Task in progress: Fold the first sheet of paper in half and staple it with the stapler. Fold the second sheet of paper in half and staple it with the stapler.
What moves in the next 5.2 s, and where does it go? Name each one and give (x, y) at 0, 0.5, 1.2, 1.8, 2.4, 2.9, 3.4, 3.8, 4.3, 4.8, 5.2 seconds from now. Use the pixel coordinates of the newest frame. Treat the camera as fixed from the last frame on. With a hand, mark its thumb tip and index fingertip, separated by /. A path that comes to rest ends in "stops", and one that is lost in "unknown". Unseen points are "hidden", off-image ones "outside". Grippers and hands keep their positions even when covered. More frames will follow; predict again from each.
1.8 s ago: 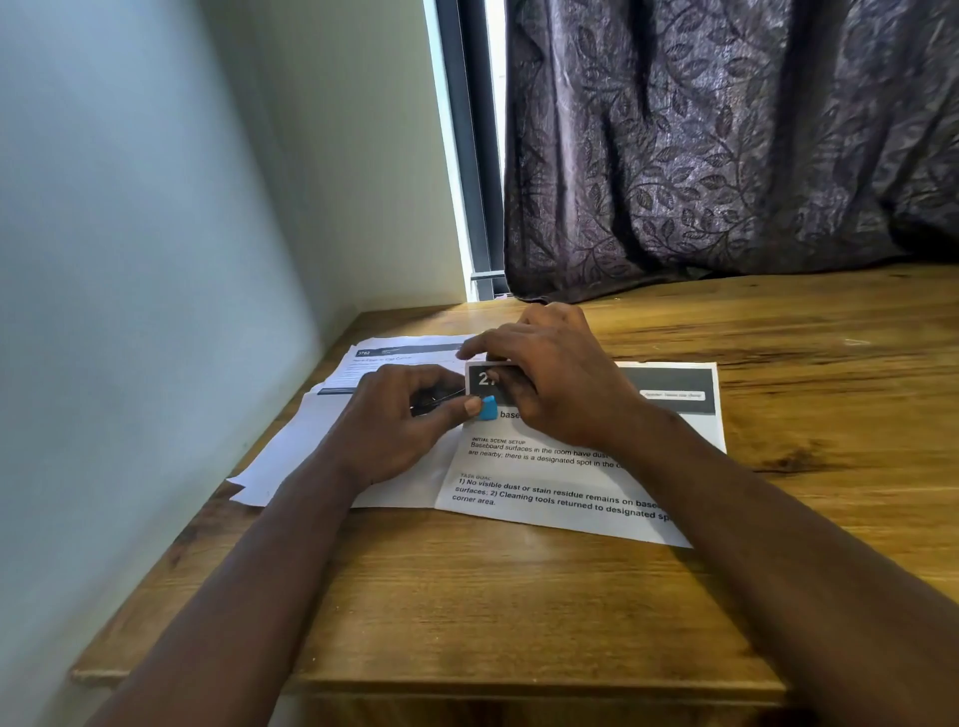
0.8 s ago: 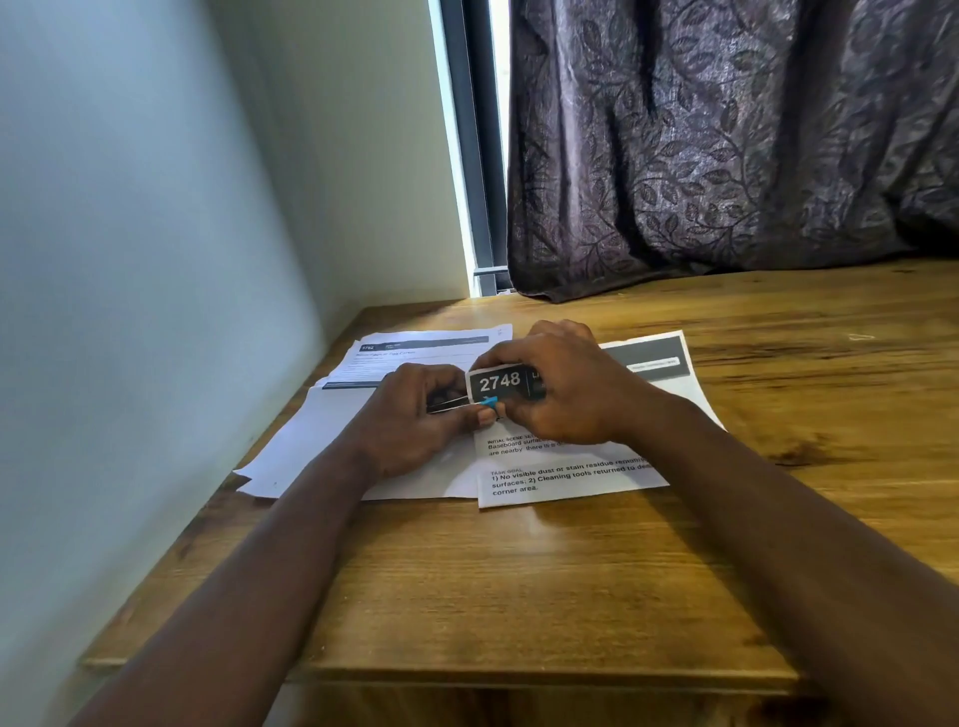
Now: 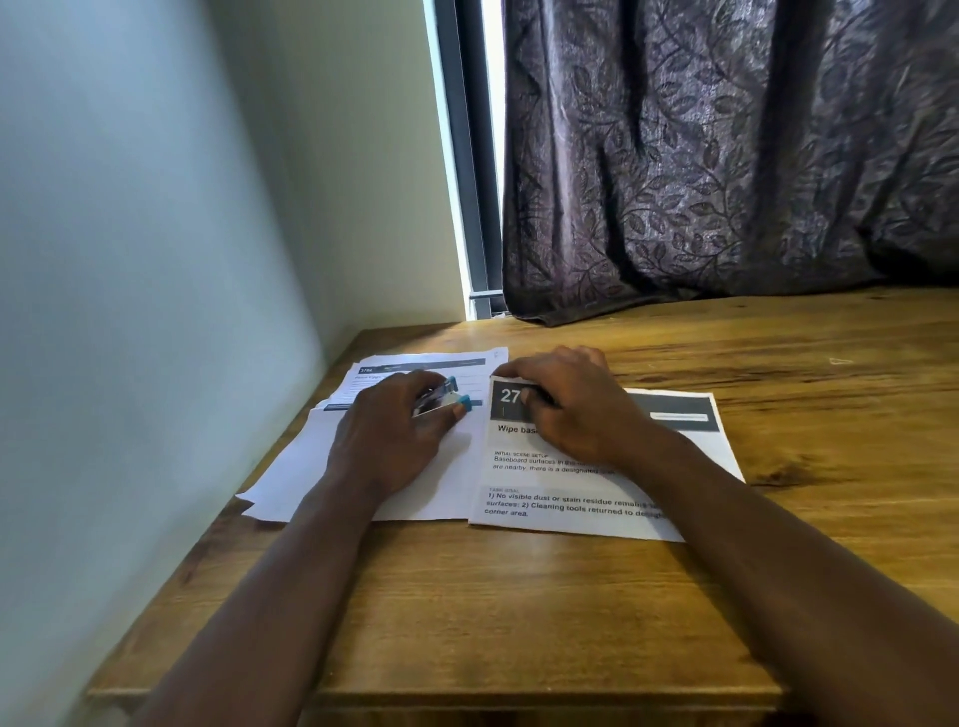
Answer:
small metal stapler with blue tip: (436, 400) (437, 413) (439, 434) (439, 434) (428, 421) (394, 400) (404, 403) (455, 449) (437, 454) stops
printed sheet headed 2748: (599, 457) (640, 443) (897, 460) stops
printed sheet titled Place Eggs in Egg Carton: (352, 427) (352, 427) (352, 427) (352, 427) (352, 427) (389, 437) (476, 373) (621, 329) (612, 350) (549, 364) (548, 364)
left hand: (463, 400)/(445, 374) (533, 393)/(529, 381) (761, 417)/(760, 376) (685, 404)/(662, 369) (438, 427)/(431, 389) (399, 393)/(379, 368) (434, 401)/(414, 364) (475, 457)/(466, 405) (512, 312)/(488, 276) (495, 356)/(496, 329) (488, 346)/(493, 323)
right hand: (524, 391)/(495, 367) (555, 362)/(527, 294) outside (885, 418)/(889, 371) (449, 380)/(493, 385) (431, 401)/(493, 380) (557, 316)/(563, 316) (691, 303)/(677, 287) (650, 323)/(651, 321) (612, 361)/(609, 319) (630, 353)/(626, 329)

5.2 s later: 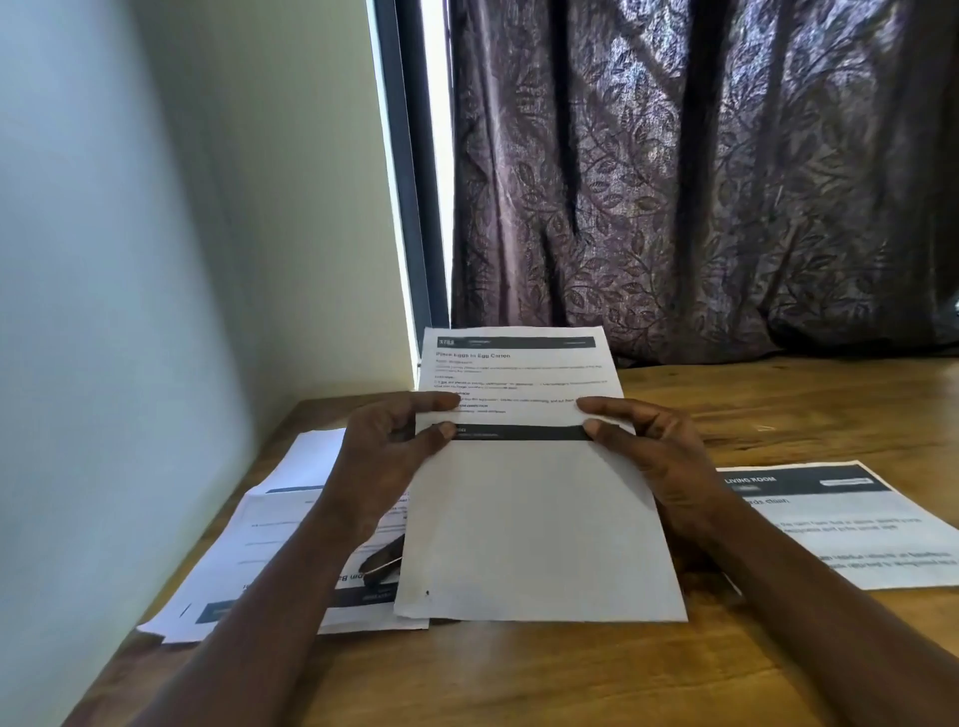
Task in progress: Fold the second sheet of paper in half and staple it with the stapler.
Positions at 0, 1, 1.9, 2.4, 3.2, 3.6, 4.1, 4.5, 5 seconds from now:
printed sheet titled Place Eggs in Egg Carton: (527, 457) (543, 417) (536, 467) (560, 506) (551, 495) (552, 506) (578, 526) (565, 550) (583, 554)
left hand: (450, 426)/(455, 402) (467, 402)/(459, 396) (454, 427)/(432, 388) (484, 465)/(474, 428) (466, 439)/(473, 425) (470, 442)/(475, 431) (496, 477)/(500, 464) (506, 495)/(506, 478) (504, 460)/(485, 451)
right hand: (590, 429)/(583, 406) (638, 371)/(629, 380) (588, 431)/(599, 388) (603, 447)/(606, 417) (606, 405)/(601, 430) (605, 433)/(585, 419) (597, 461)/(593, 456) (531, 530)/(527, 495) (539, 555)/(526, 496)

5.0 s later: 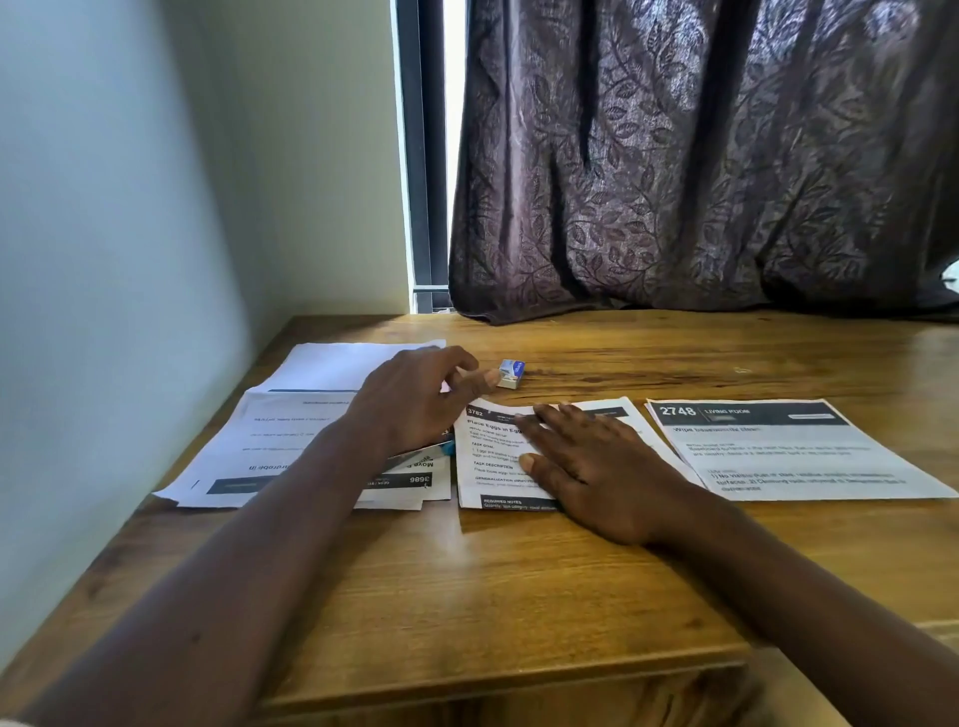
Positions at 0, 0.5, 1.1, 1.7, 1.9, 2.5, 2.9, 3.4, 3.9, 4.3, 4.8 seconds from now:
small metal stapler with blue tip: (420, 454) (420, 454) (420, 454) (435, 440) (439, 436) (440, 352) (442, 334) (442, 342) (438, 364) (456, 373) (460, 371)
printed sheet titled Place Eggs in Egg Carton: (566, 454) (561, 447) (573, 454) (564, 448) (559, 448) (560, 441) (563, 410) (564, 413) (562, 411) (566, 412) (561, 418)
left hand: (499, 373)/(479, 369) (531, 448)/(547, 394) (531, 453)/(534, 416) (483, 441)/(463, 391) (456, 447)/(431, 405) (470, 360)/(450, 374) (464, 323)/(457, 330) (443, 366)/(457, 328) (448, 381)/(445, 351) (458, 395)/(467, 351) (474, 390)/(468, 317)
right hand: (525, 458)/(515, 410) (534, 454)/(522, 413) (580, 443)/(572, 412) (520, 418)/(529, 394) (505, 405)/(519, 382) (502, 388)/(517, 376) (513, 356)/(516, 359) (508, 356)/(503, 350) (498, 367)/(497, 359) (501, 377)/(497, 363) (502, 366)/(492, 355)

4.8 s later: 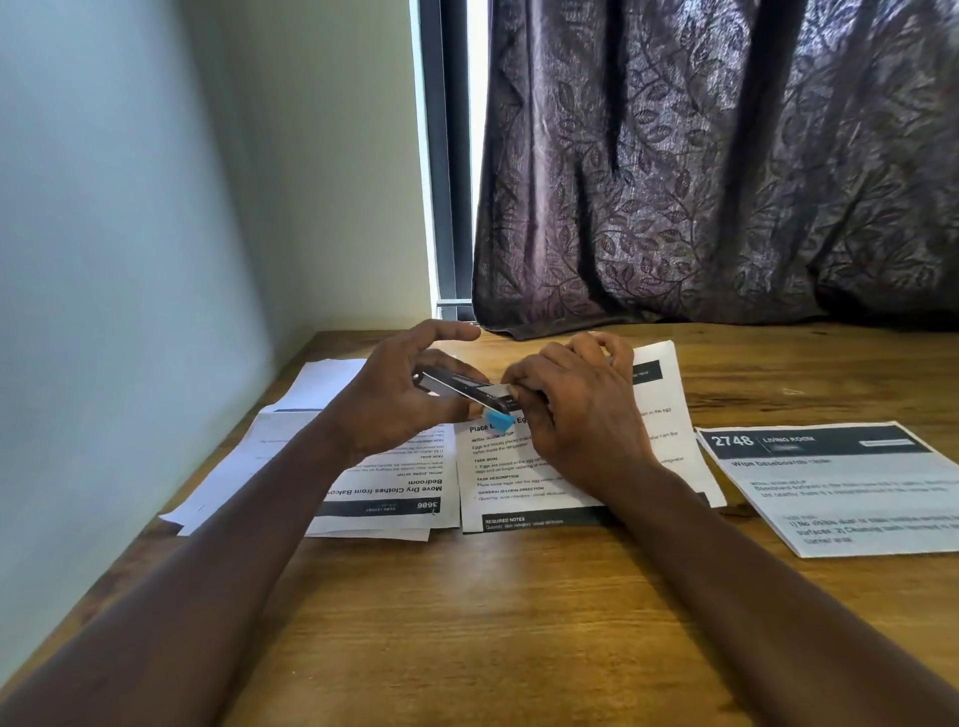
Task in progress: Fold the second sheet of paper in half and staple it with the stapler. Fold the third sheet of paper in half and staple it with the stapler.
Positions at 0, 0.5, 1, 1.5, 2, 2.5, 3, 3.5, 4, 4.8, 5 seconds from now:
small metal stapler with blue tip: (469, 394) (456, 384) (459, 391) (445, 379) (425, 406) (428, 414) (431, 422) (431, 422) (431, 422) (403, 391) (384, 373)
printed sheet titled Place Eggs in Egg Carton: (581, 445) (570, 446) (566, 454) (539, 464) (560, 470) (570, 419) (807, 429) (805, 476) stops
left hand: (485, 413)/(481, 336) (474, 398)/(475, 355) (476, 404)/(491, 375) (454, 386)/(461, 350) (446, 408)/(429, 371) (484, 379)/(473, 327) (728, 407)/(691, 345) (815, 476)/(747, 435) (671, 402)/(630, 371) (397, 389)/(395, 396) (373, 371)/(376, 390)
right hand: (517, 387)/(507, 375) (503, 388)/(500, 365) (486, 410)/(486, 374) (510, 414)/(500, 369) (530, 391)/(501, 380) (590, 343)/(596, 278) outside outside (856, 443)/(854, 408) (433, 410)/(459, 411) (417, 392)/(443, 411)

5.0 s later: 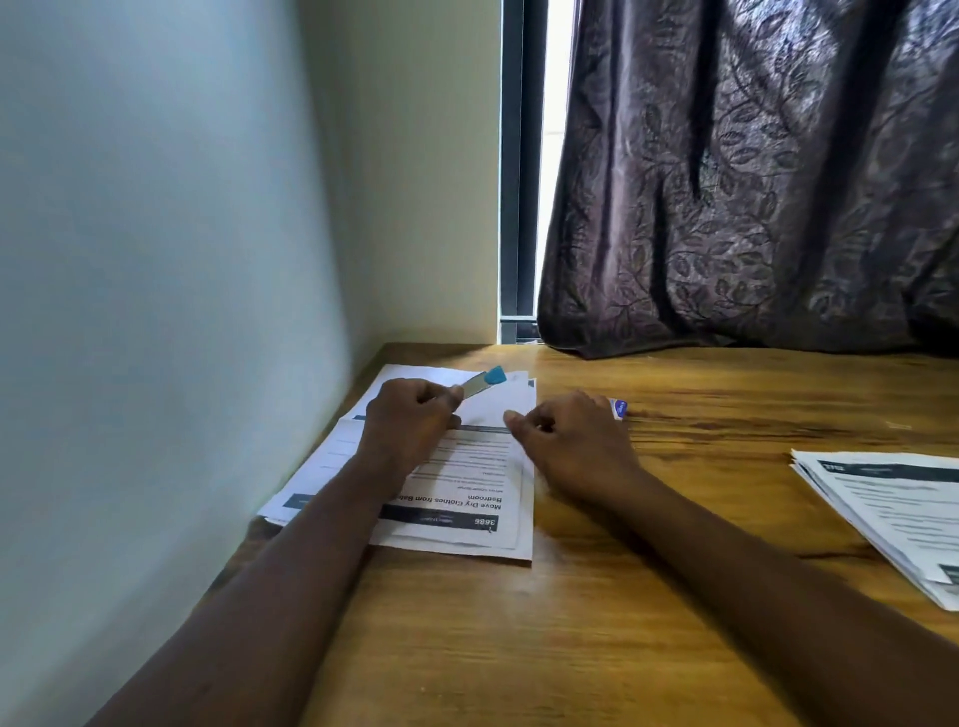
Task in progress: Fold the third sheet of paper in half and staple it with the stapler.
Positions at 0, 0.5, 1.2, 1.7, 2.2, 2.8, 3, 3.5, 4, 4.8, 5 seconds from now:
small metal stapler with blue tip: (470, 387) (458, 374) (444, 355) (480, 410) (478, 431) stops
printed sheet titled Move Dry Clothes: (420, 481) (420, 479) (590, 395) (576, 288) (503, 322) (508, 252) (536, 264) (549, 385) (545, 381) (562, 448) (566, 456)
left hand: (459, 384)/(460, 403) (453, 364)/(447, 374) (430, 348)/(428, 352) (500, 390)/(490, 385) (571, 419)/(528, 328) (504, 362)/(491, 332) (491, 368)/(488, 341) (449, 351)/(446, 334) (447, 356)/(439, 335) (482, 375)/(477, 332) (476, 376)/(485, 366)
right hand: (505, 407)/(525, 427) (488, 434)/(491, 401) (682, 321)/(684, 332) (663, 331)/(662, 344) (571, 364)/(589, 358) (578, 365)/(580, 334) (639, 320)/(578, 350) (695, 291)/(600, 339) (610, 375)/(603, 349) (593, 384)/(588, 361) (593, 387)/(587, 366)

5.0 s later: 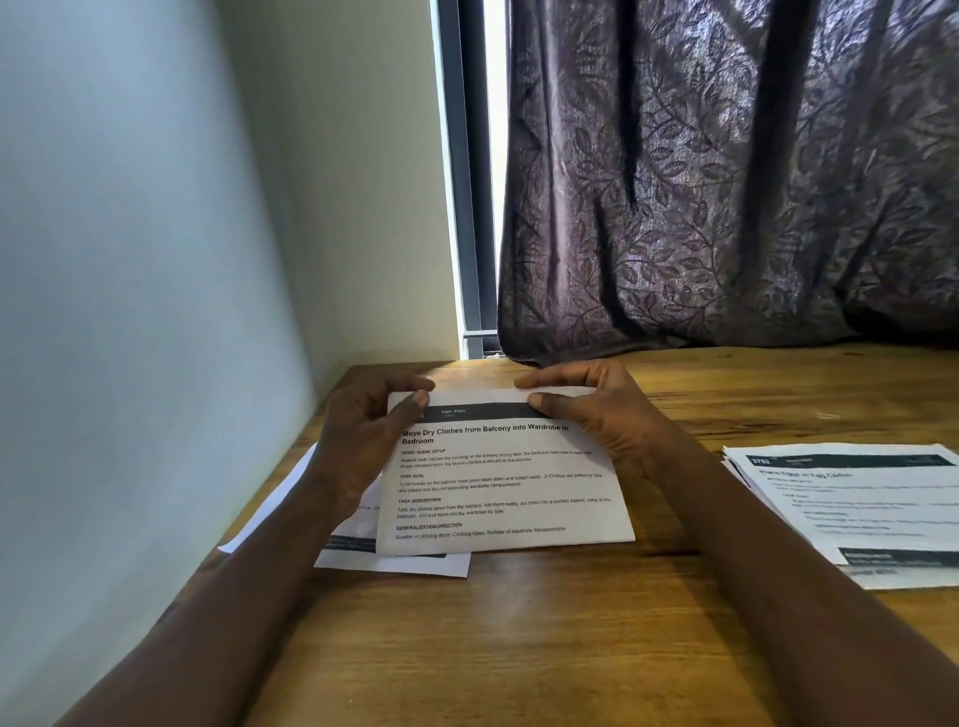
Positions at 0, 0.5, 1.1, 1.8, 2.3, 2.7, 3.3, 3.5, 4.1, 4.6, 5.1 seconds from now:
small metal stapler with blue tip: (418, 447) (418, 447) (418, 447) (418, 447) (418, 447) (418, 447) (418, 447) (418, 447) (418, 447) (418, 447) (422, 407)
printed sheet titled Move Dry Clothes: (502, 469) (506, 467) (512, 483) (539, 507) (542, 502) (533, 503) (535, 502) (531, 503) (538, 500) (537, 493) (550, 479)
left hand: (419, 397)/(426, 387) (425, 405)/(434, 392) (456, 419)/(460, 407) (459, 454)/(468, 448) (505, 483)/(504, 461) (488, 498)/(491, 471) (495, 502)/(487, 467) (491, 493)/(491, 470) (492, 478)/(488, 474) (464, 426)/(440, 390) (423, 408)/(421, 405)
right hand: (527, 401)/(522, 381) (535, 390)/(536, 376) (517, 427)/(511, 404) (497, 504)/(506, 451) (508, 507)/(501, 453) (534, 488)/(530, 445) (522, 453)/(523, 382) (490, 458)/(494, 429) (482, 459)/(503, 429) (490, 449)/(489, 431) (500, 428)/(498, 422)

